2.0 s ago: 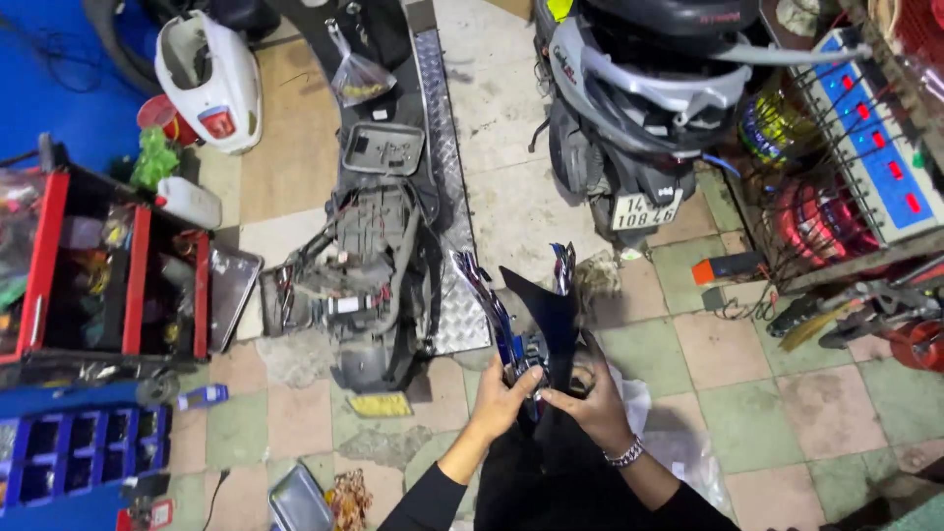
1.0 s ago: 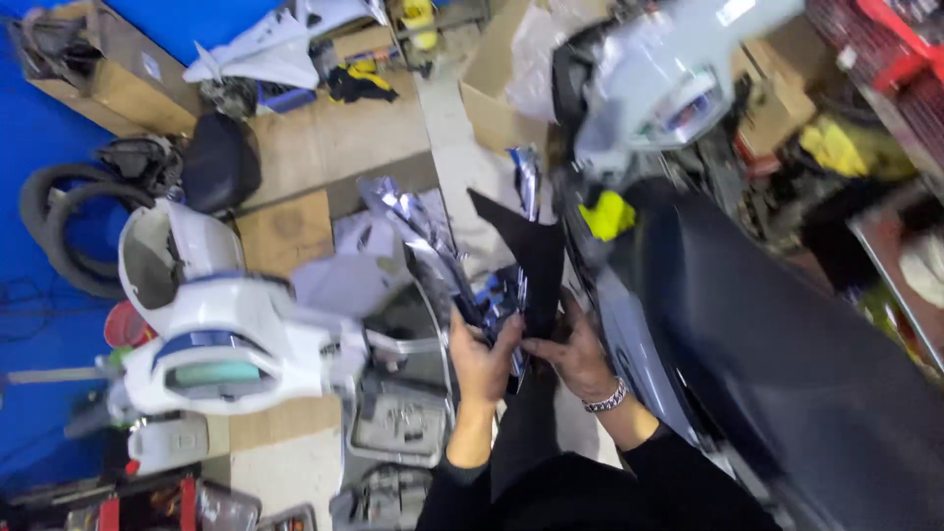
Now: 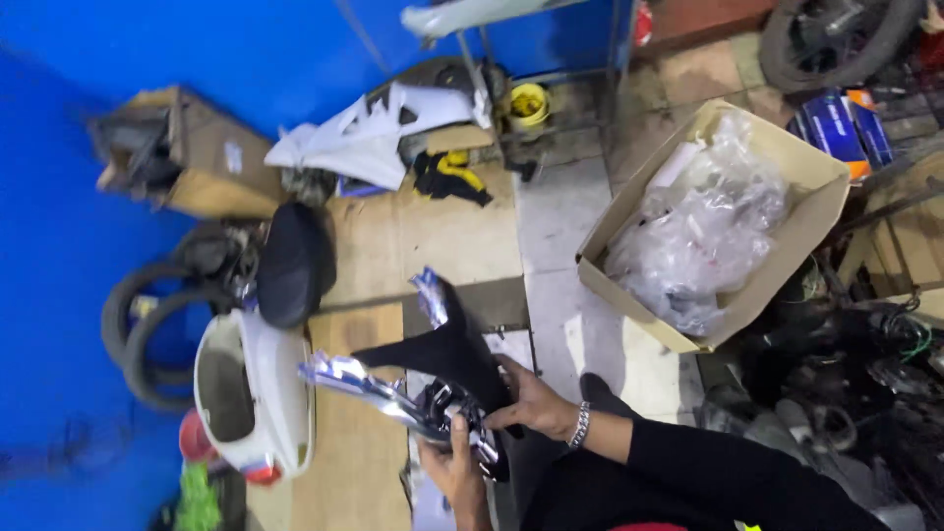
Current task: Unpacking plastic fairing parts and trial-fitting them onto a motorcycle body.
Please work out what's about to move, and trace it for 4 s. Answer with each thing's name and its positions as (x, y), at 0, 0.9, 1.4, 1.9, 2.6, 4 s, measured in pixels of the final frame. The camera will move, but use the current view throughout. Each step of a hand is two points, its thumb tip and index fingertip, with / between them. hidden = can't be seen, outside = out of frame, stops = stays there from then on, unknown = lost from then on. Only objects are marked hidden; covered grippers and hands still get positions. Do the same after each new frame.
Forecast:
chrome V-shaped fairing trim: (420, 401) outside outside outside outside outside
black Y-shaped plastic panel: (450, 354) (635, 29) outside outside outside outside
left hand: (457, 422)/(437, 409) outside outside outside outside outside
right hand: (488, 433)/(477, 366) (587, 65)/(595, 51) outside outside outside outside

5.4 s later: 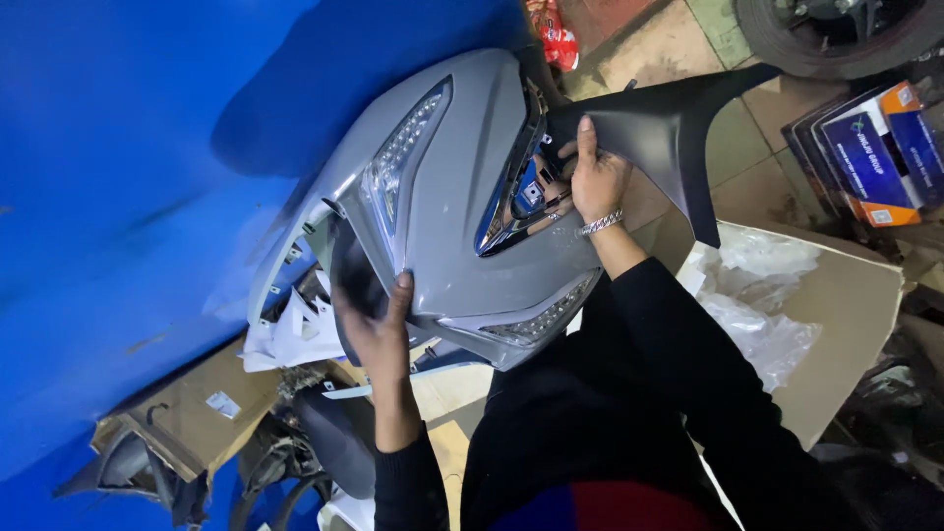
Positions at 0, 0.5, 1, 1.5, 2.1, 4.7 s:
chrome V-shaped fairing trim: (525, 192) (538, 176) (540, 182) (538, 179) (547, 156) (537, 160)
black Y-shaped plastic panel: (664, 133) (656, 111) (653, 107) (644, 96) (673, 90) (650, 115)
left hand: (406, 277)/(371, 255) (520, 229)/(502, 196) (552, 253)/(542, 229) (527, 240)/(515, 199) (523, 225)/(510, 198) (736, 268)/(751, 199)
right hand: (588, 120)/(569, 145) (578, 120)/(571, 151) (580, 128)/(575, 138) (569, 122)/(568, 136) (654, 147)/(642, 121) (664, 176)/(635, 150)

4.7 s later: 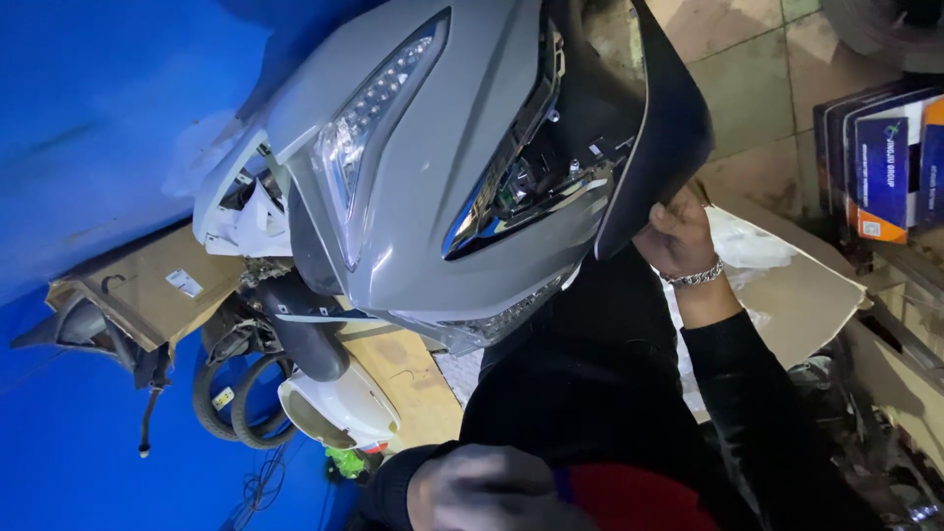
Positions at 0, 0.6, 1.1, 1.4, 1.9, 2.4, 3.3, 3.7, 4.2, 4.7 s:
chrome V-shaped fairing trim: (519, 189) (519, 189) (519, 189) (519, 189) (520, 183) (519, 176) (519, 176) (519, 176) (537, 182) (542, 174)
black Y-shaped plastic panel: (667, 133) (661, 144) (659, 145) (642, 163) (617, 167) (596, 138) (599, 125) (602, 123) (642, 118) (657, 131)
left hand: outside/(702, 508) (603, 296)/(578, 265) (585, 272)/(559, 247) (576, 261)/(560, 226) (551, 244)/(548, 222) (501, 218)/(481, 182) (483, 244)/(450, 215) (496, 243)/(461, 209) (511, 237)/(502, 207) (500, 233)/(494, 204)
right hand: (659, 212)/(638, 165) (644, 253)/(626, 209) (639, 257)/(623, 213) (635, 280)/(611, 237) (663, 212)/(662, 195) (627, 102)/(616, 102) (633, 92)/(626, 88) (634, 99)/(627, 96) (666, 89)/(639, 87) (685, 104)/(653, 99)

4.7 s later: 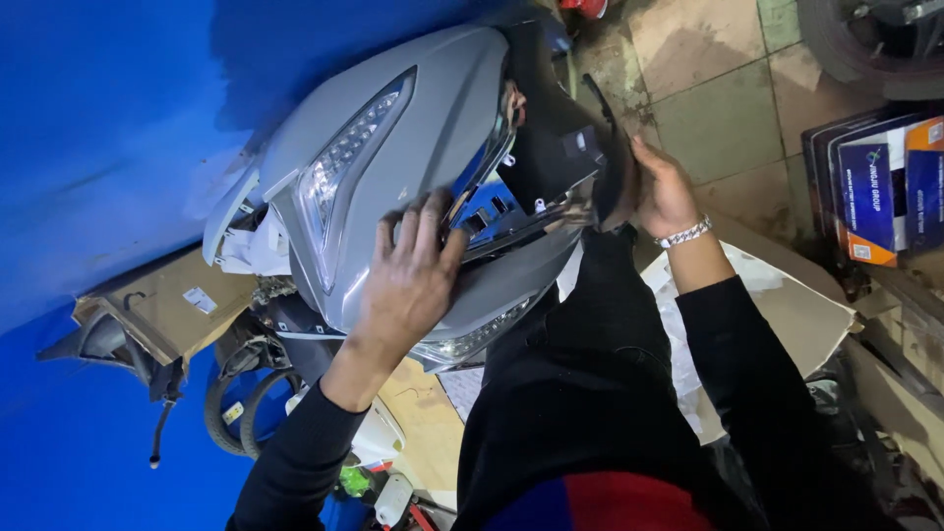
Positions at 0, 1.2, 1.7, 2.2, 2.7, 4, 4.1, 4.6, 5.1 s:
chrome V-shaped fairing trim: (494, 207) outside outside outside outside outside outside outside outside
black Y-shaped plastic panel: (617, 162) (308, 430) (287, 527) outside outside outside outside outside outside
left hand: (457, 260)/(451, 233) outside outside outside outside outside outside outside outside
right hand: (639, 139)/(613, 134) (274, 417)/(285, 433) outside outside outside outside outside outside outside

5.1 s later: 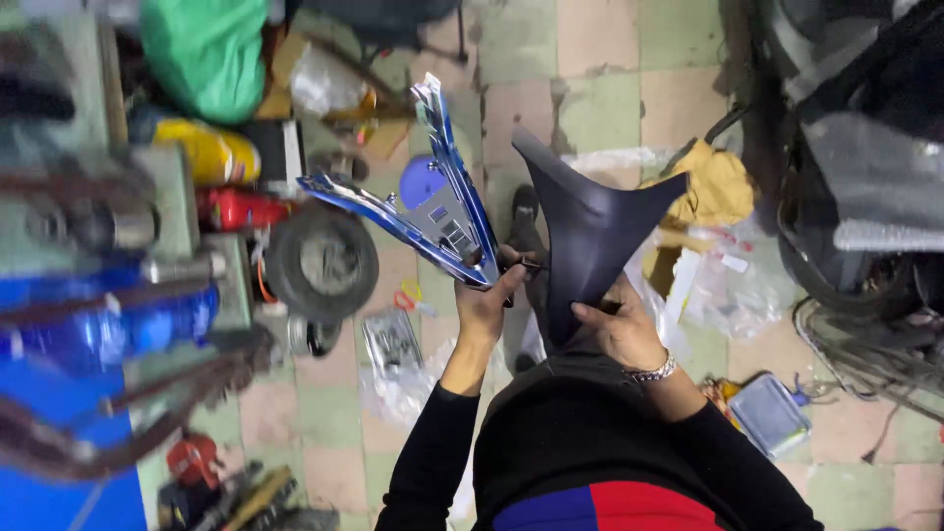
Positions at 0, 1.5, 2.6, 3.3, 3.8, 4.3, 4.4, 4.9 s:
chrome V-shaped fairing trim: (440, 224) outside outside outside outside outside outside outside
black Y-shaped plastic panel: (590, 229) outside outside outside outside outside outside outside
left hand: (522, 270)/(511, 256) outside outside outside outside outside outside outside
right hand: (582, 308)/(588, 260) outside outside outside outside outside outside outside

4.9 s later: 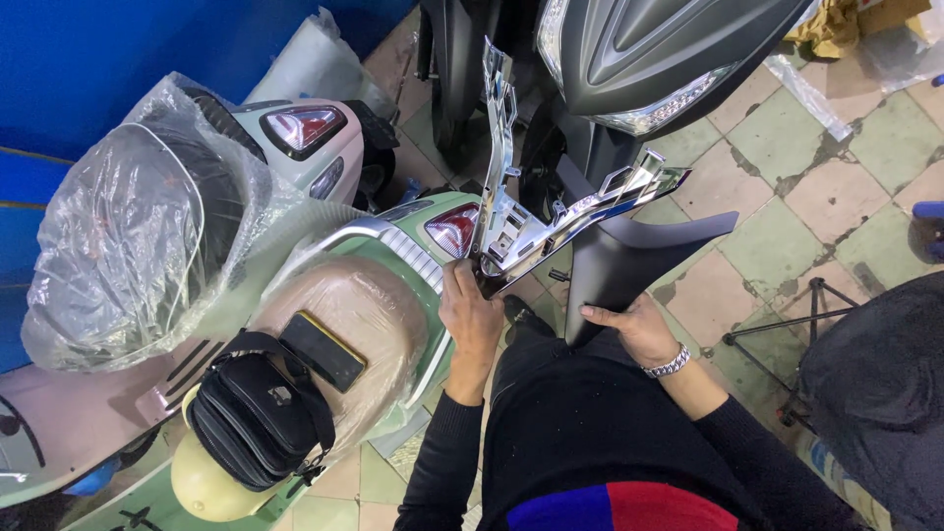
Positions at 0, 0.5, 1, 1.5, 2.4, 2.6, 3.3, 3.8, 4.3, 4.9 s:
chrome V-shaped fairing trim: (516, 229) (513, 231) (504, 209) (587, 172) (627, 110) (642, 111) (666, 120) (684, 126) (706, 135) (707, 139)
black Y-shaped plastic panel: (617, 258) (614, 257) (619, 248) (690, 223) (749, 161) (738, 171) (725, 193) (740, 192) (763, 190) (768, 188)
left hand: (492, 288)/(470, 262) (486, 288)/(468, 261) (523, 268)/(511, 267) (579, 222)/(575, 225) (627, 169)/(625, 174) (645, 176)/(641, 179) (653, 185)/(662, 188) (662, 193)/(666, 195) (682, 195)/(685, 200) (683, 193)/(681, 198)
right hand: (587, 314)/(587, 282) (582, 313)/(586, 277) (585, 307)/(587, 273) (646, 274)/(644, 252) (706, 207)/(701, 182) (693, 217)/(698, 188) (661, 229)/(679, 192) (676, 230)/(691, 196) (701, 225)/(708, 194) (702, 223)/(713, 197)

